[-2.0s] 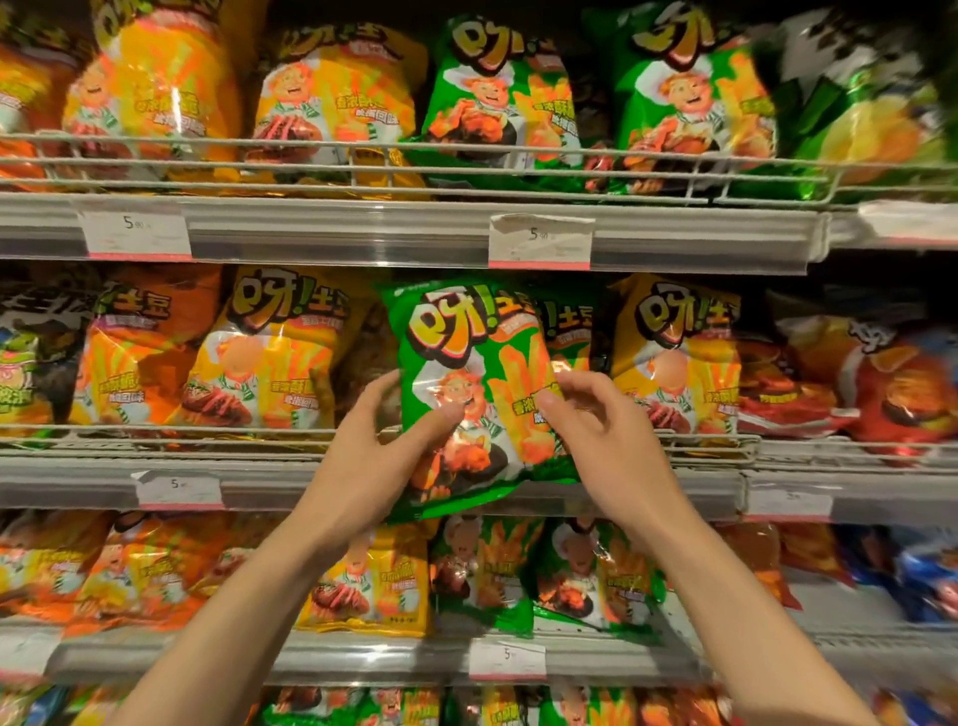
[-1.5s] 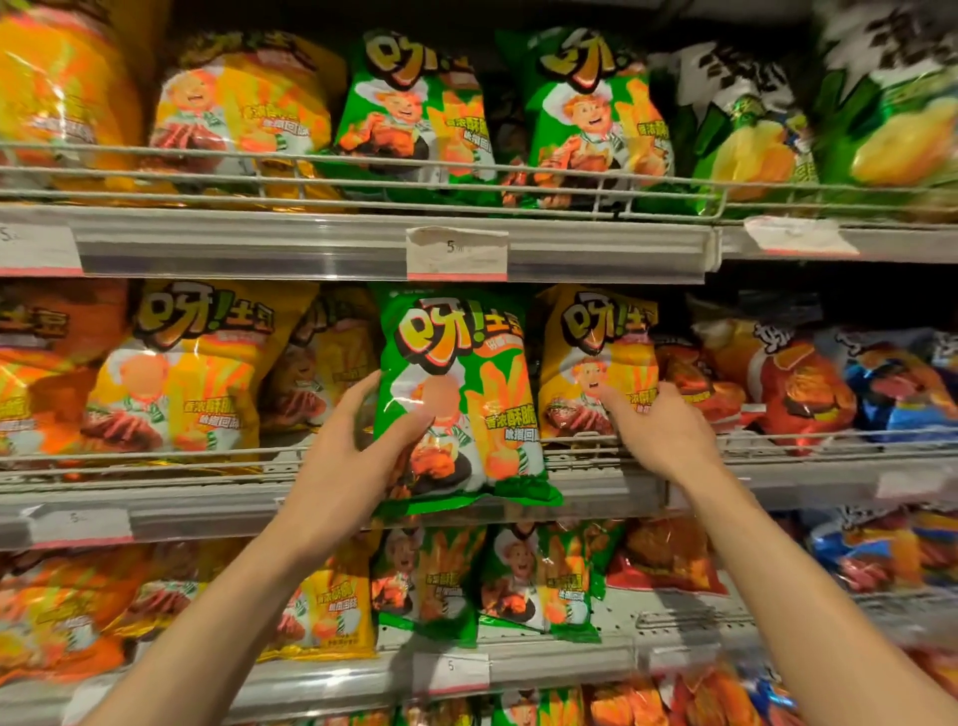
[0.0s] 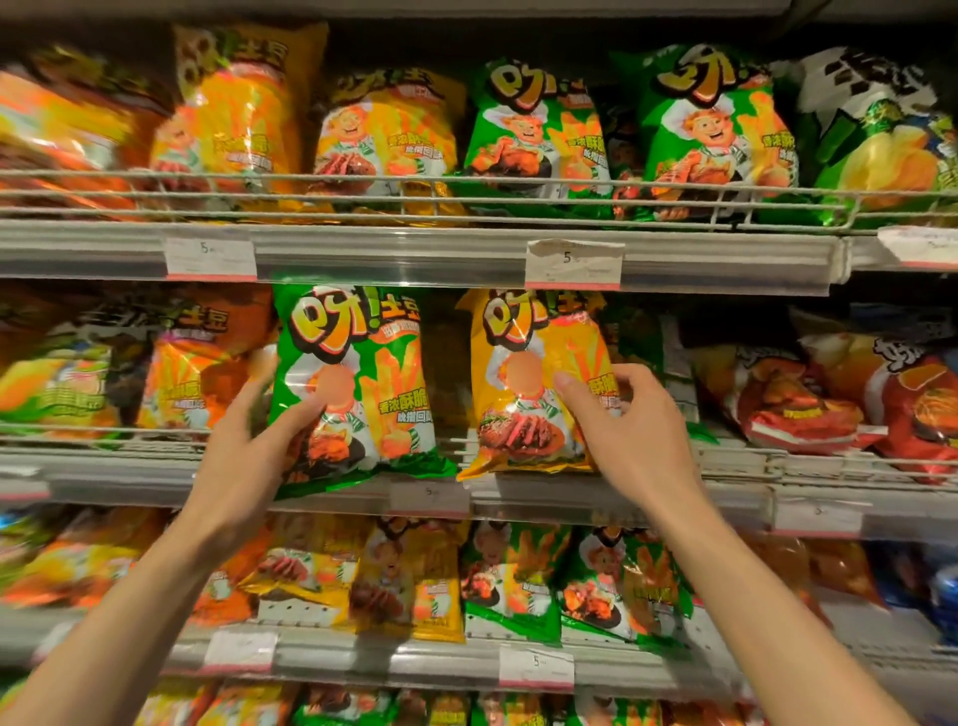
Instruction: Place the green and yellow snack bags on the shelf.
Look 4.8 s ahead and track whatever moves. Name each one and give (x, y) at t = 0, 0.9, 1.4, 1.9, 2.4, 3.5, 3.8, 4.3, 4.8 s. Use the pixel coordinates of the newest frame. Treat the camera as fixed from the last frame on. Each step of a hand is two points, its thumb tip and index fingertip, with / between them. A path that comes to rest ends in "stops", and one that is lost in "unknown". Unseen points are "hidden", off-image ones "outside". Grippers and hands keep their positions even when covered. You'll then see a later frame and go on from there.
green potato stick bag with chef: (356, 386) (324, 385) (365, 388) (452, 413) (610, 391) (686, 373) (682, 371) (679, 396) (679, 396)
yellow potato stick bag with chef: (539, 382) (454, 368) (439, 381) stops
left hand: (318, 399)/(308, 356) (274, 405)/(263, 360) (327, 408)/(309, 361) (419, 449)/(384, 392) (553, 402)/(528, 358) (562, 446)/(566, 407) (560, 445)/(566, 409) (504, 460)/(513, 442) (429, 311)/(437, 297)
right hand: (564, 372)/(594, 367) (458, 384)/(480, 385) (563, 395)/(593, 367) (549, 389)/(539, 407) (640, 400)/(639, 388) (662, 420)/(672, 376) (674, 426)/(672, 380) (698, 487)/(694, 482) (715, 428)/(695, 426)

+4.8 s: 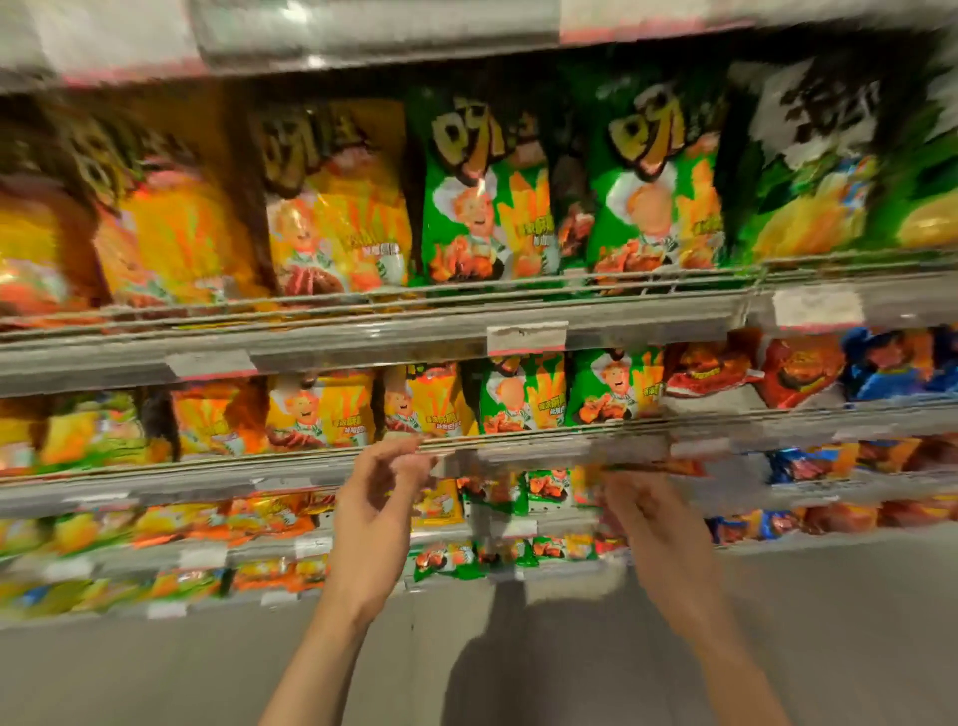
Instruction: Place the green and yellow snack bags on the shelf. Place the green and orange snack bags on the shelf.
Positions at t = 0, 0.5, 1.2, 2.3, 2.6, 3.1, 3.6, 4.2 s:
green and white corn snack bag: (97, 428) (97, 428) (97, 428) (97, 428) (97, 428) (97, 428) (92, 414) (40, 436)
left hand: (424, 456)/(427, 444) (96, 454)/(101, 421) outside outside outside outside (24, 448)/(36, 418) outside
right hand: (614, 489)/(603, 485) (528, 477)/(514, 462) outside outside (56, 443)/(9, 447) (113, 429)/(162, 409) (103, 415)/(160, 402) (73, 422)/(94, 438)

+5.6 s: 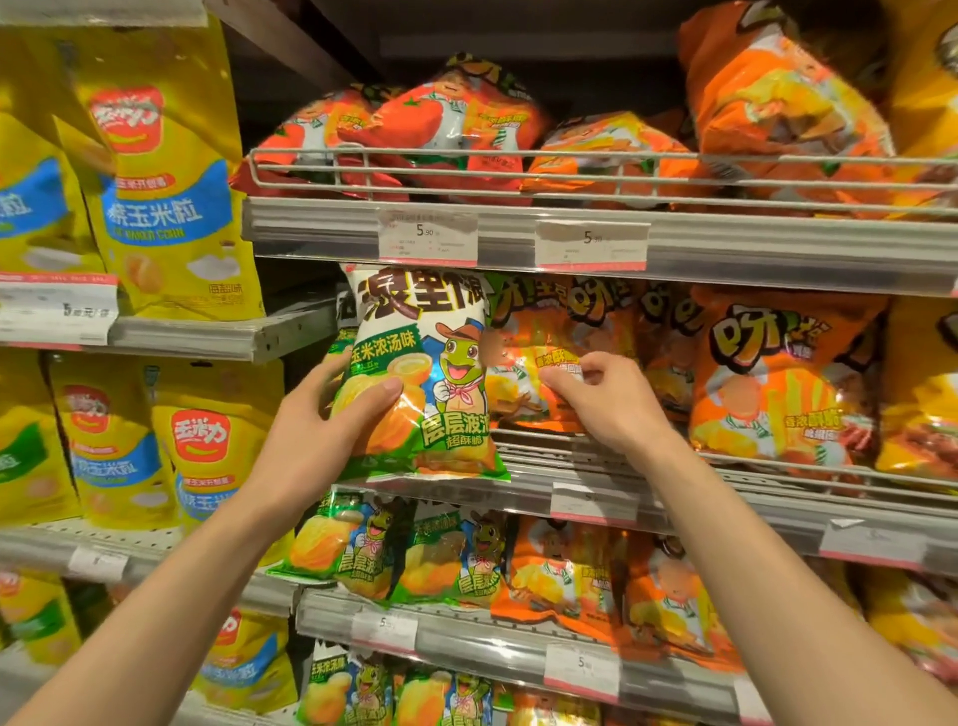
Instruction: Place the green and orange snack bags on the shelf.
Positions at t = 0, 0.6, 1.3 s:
green and white corn snack bag: (419, 374) (486, 347) (513, 359)
orange potato stick bag with chef: (536, 356) (634, 372) (630, 370)
left hand: (395, 383)/(368, 346) (474, 343)/(424, 316) (507, 386)/(488, 334)
right hand: (543, 361)/(567, 373) (672, 379)/(684, 388) (690, 400)/(714, 388)

